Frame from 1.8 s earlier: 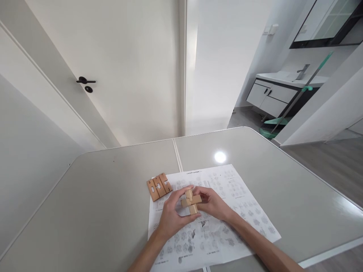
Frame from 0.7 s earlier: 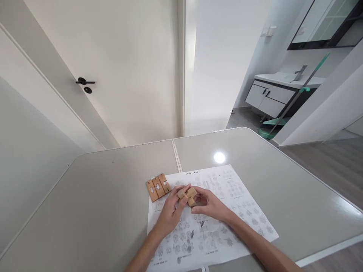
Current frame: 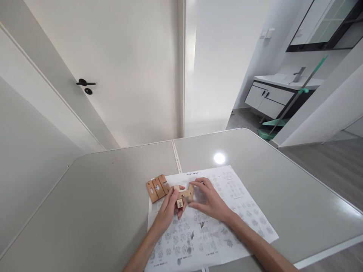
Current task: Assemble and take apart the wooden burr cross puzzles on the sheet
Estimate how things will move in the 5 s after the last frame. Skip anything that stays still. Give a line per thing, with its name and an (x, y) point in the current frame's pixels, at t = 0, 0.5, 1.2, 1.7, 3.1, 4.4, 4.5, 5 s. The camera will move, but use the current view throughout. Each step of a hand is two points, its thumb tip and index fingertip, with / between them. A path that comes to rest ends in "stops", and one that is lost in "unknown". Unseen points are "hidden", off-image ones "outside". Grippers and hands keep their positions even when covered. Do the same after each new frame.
light wooden notched block: (180, 202) (185, 191) (182, 189) (183, 193) (175, 184) (171, 186) (168, 186) (169, 183)
light wooden notched block: (187, 193) (188, 193) (192, 194) (192, 193) (179, 183) (174, 183) stops
light wooden notched block: hidden hidden (191, 189) (198, 197) (183, 183) (177, 179) stops
left hand: (178, 190)/(185, 187) (189, 199)/(187, 184) (188, 197)/(183, 185) (185, 197)/(183, 191) (183, 206)/(187, 202) (178, 185)/(177, 174) (174, 188)/(170, 174) (164, 194)/(156, 175)
right hand: (190, 203)/(190, 186) (194, 195)/(196, 196) (198, 194)/(201, 195) (199, 187)/(200, 191) (176, 194)/(173, 178) (197, 179)/(196, 181) (200, 181)/(197, 184) (239, 218)/(233, 219)

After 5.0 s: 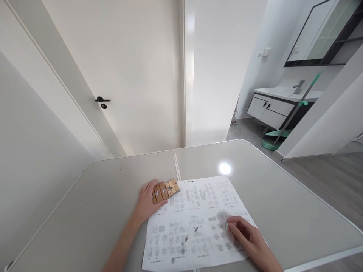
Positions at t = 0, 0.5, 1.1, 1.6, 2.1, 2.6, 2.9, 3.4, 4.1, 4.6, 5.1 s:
dark wooden slotted slat: (154, 197) (153, 202) (172, 213) (191, 225) (186, 221) (183, 211) (189, 205) (187, 206) stops
dark wooden notched slat: (158, 193) (157, 197) (195, 226) (202, 225) (202, 236) stops
dark wooden notched slat: (164, 190) (162, 192) (198, 219) (203, 217) (209, 215) (206, 215) (199, 210) (195, 212) (195, 215) stops
left hand: (165, 199)/(158, 181) (163, 200)/(159, 184) (199, 232)/(194, 204) (195, 237)/(188, 204) (184, 225)/(182, 213) (178, 212)/(183, 209) (187, 207)/(191, 200) (186, 209)/(188, 196) stops
right hand: (230, 224)/(226, 226) (230, 225)/(227, 225) (230, 224)/(227, 225) (209, 226)/(208, 221) (216, 225)/(212, 217) (213, 220)/(216, 231) (206, 215)/(205, 226) (200, 218)/(198, 225) (200, 223)/(200, 233) (198, 226)/(201, 237) (198, 222)/(196, 231)

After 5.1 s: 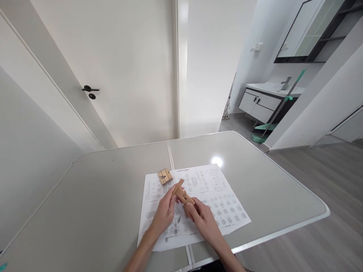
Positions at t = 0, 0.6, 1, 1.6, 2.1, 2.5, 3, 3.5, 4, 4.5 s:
dark wooden slotted slat: (178, 187) (177, 185) (177, 187) (178, 187) (180, 189) (180, 188) (179, 187) (179, 188) (173, 194) (168, 192)
dark wooden notched slat: (187, 212) hidden hidden hidden hidden hidden hidden hidden hidden (179, 196)
dark wooden notched slat: (184, 197) (183, 196) (182, 196) (182, 196) (182, 196) (180, 195) (180, 194) (180, 194) (177, 196) (173, 197)
left hand: (176, 195)/(180, 182) (175, 195)/(178, 179) (175, 195)/(178, 182) (176, 196)/(179, 182) (176, 198)/(181, 184) (176, 198)/(181, 184) (175, 197)/(179, 183) (176, 197)/(181, 184) (168, 187)/(177, 185) (164, 185)/(173, 185)
right hand: (188, 202)/(186, 211) (184, 201)/(183, 208) (183, 200)/(179, 204) (182, 199)/(180, 205) (182, 200)/(179, 207) (181, 199)/(179, 208) (181, 198)/(177, 203) (181, 198)/(178, 205) (179, 201)/(174, 202) (184, 203)/(185, 204)

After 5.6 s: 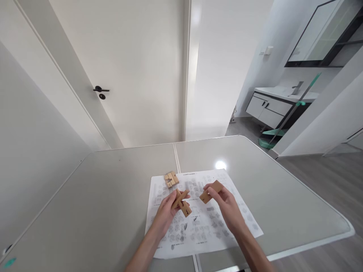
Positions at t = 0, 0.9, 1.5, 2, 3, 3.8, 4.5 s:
dark wooden slotted slat: (180, 199) (181, 208) (177, 204) (181, 201) (216, 177) (217, 173) (217, 173)
dark wooden notched slat: (211, 192) (191, 203) (183, 200) (177, 208) (215, 178) (219, 173) (220, 173)
dark wooden notched slat: (185, 207) (187, 219) (182, 215) (182, 220) (216, 181) (218, 175) (219, 176)
light wooden notched block: (168, 181) (168, 181) (168, 181) (168, 181) (168, 181) (173, 183) (180, 199)
light wooden notched block: (171, 179) (171, 179) (171, 179) (171, 179) (171, 179) (176, 182) (186, 198)
light wooden notched block: (175, 178) (175, 178) (175, 178) (175, 178) (175, 178) (180, 181) (191, 198)
left hand: (177, 190)/(186, 192) (184, 197)/(188, 206) (178, 193)/(184, 195) (179, 195)/(186, 197) (174, 187)/(171, 180) (182, 188)/(176, 173) (188, 214)/(185, 193)
right hand: (210, 188)/(209, 193) (192, 198)/(191, 206) (192, 192)/(191, 196) (188, 202)/(191, 208) (221, 179)/(223, 184) (218, 173)/(224, 177) (194, 211)/(190, 192)

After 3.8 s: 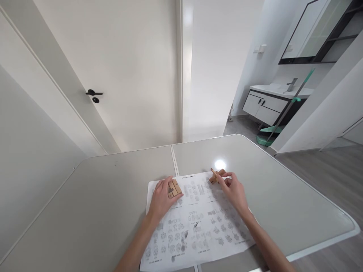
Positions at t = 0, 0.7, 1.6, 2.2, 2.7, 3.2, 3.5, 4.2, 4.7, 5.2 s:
light wooden notched block: (170, 190) (179, 208) (174, 192) (177, 193) (176, 194) (172, 185) (176, 189) (180, 189) (179, 193) (181, 196)
light wooden notched block: (174, 188) (185, 206) (187, 181) (183, 195) (179, 192) (181, 184) (181, 183) (181, 191) stops
light wooden notched block: (178, 187) (190, 205) (186, 208) stops
left hand: (181, 194)/(174, 179) (188, 222)/(184, 199) (182, 199)/(174, 182) (185, 202)/(178, 186) (177, 193)/(178, 198) (168, 187)/(173, 190) (175, 190)/(182, 191) (183, 197)/(180, 185) (184, 197)/(178, 187) (186, 199)/(180, 186)
right hand: (218, 176)/(223, 180) (194, 218)/(189, 198) (192, 179)/(185, 183) (184, 196)/(182, 204) (184, 191)/(188, 200) (187, 186)/(188, 191) (187, 187)/(185, 188) (187, 187)/(181, 185) (185, 194)/(184, 190) (185, 195)/(184, 190)

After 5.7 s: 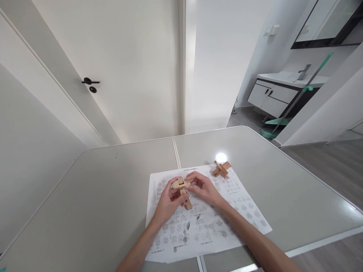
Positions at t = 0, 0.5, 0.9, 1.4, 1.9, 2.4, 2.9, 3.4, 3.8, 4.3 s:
light wooden notched block: (182, 188) (182, 188) (181, 192) (182, 194) (182, 194) (182, 191) (182, 190) (183, 192) (182, 191) (173, 183)
light wooden notched block: (181, 184) (181, 185) (181, 186) (182, 188) (182, 188) (180, 186) (179, 185) (180, 186) (180, 185) (172, 180)
light wooden notched block: (188, 203) (188, 203) (188, 203) (188, 203) (188, 203) (188, 203) (188, 203) (188, 203) (188, 203) (186, 196)
left hand: (188, 194)/(182, 180) (181, 187)/(182, 180) (178, 186)/(181, 182) (178, 186)/(182, 185) (179, 186)/(182, 186) (187, 196)/(182, 180) (187, 196)/(181, 182) (189, 199)/(182, 182) (188, 199)/(181, 182) (180, 188)/(170, 175)
right hand: (187, 187)/(186, 182) (187, 188)/(185, 183) (186, 186)/(184, 185) (186, 188)/(188, 188) (187, 188)/(188, 189) (188, 184)/(190, 188) (187, 184)/(186, 186) (188, 185)/(188, 187) (188, 185)/(187, 186) (186, 203)/(190, 197)

